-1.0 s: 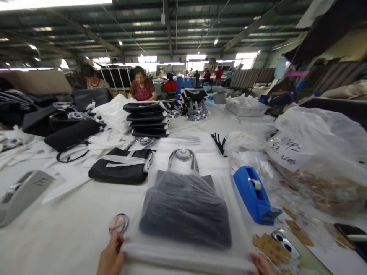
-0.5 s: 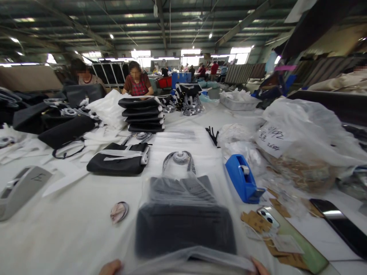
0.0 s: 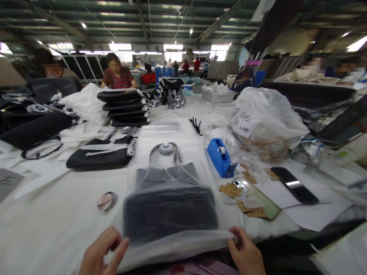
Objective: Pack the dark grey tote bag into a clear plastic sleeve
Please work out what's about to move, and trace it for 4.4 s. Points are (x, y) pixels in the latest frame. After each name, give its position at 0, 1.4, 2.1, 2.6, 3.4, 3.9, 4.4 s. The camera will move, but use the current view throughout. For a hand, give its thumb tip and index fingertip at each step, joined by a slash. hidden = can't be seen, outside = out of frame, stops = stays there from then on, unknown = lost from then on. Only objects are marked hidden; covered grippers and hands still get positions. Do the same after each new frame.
dark grey tote bag in clear plastic sleeve: (169, 205) (171, 198) (174, 194) (170, 201) (170, 205) (169, 198) (167, 202)
left hand: (129, 237)/(122, 250) (107, 246)/(103, 242) (106, 251)/(112, 245) (137, 268)/(152, 247) (118, 255)/(134, 253) (112, 224)/(115, 229) (106, 227)/(107, 238)

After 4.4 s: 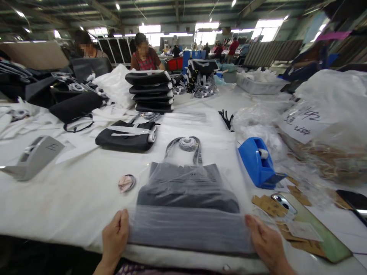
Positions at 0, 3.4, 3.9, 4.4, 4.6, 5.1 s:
piece of clear tape: hidden (294, 196) (258, 228) (221, 214) (212, 210) (215, 214)
right hand: (254, 223)/(248, 226) (297, 197)/(295, 210) (266, 232)/(262, 236) unknown

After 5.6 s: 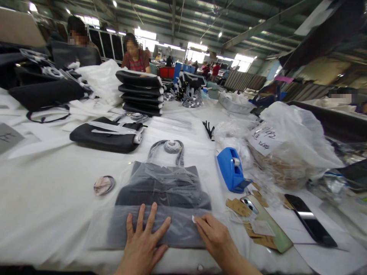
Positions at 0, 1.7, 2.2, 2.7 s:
piece of clear tape: hidden (246, 172) (254, 190) hidden
right hand: (199, 223)/(192, 221) (249, 171)/(248, 177) (255, 187)/(250, 193) unknown

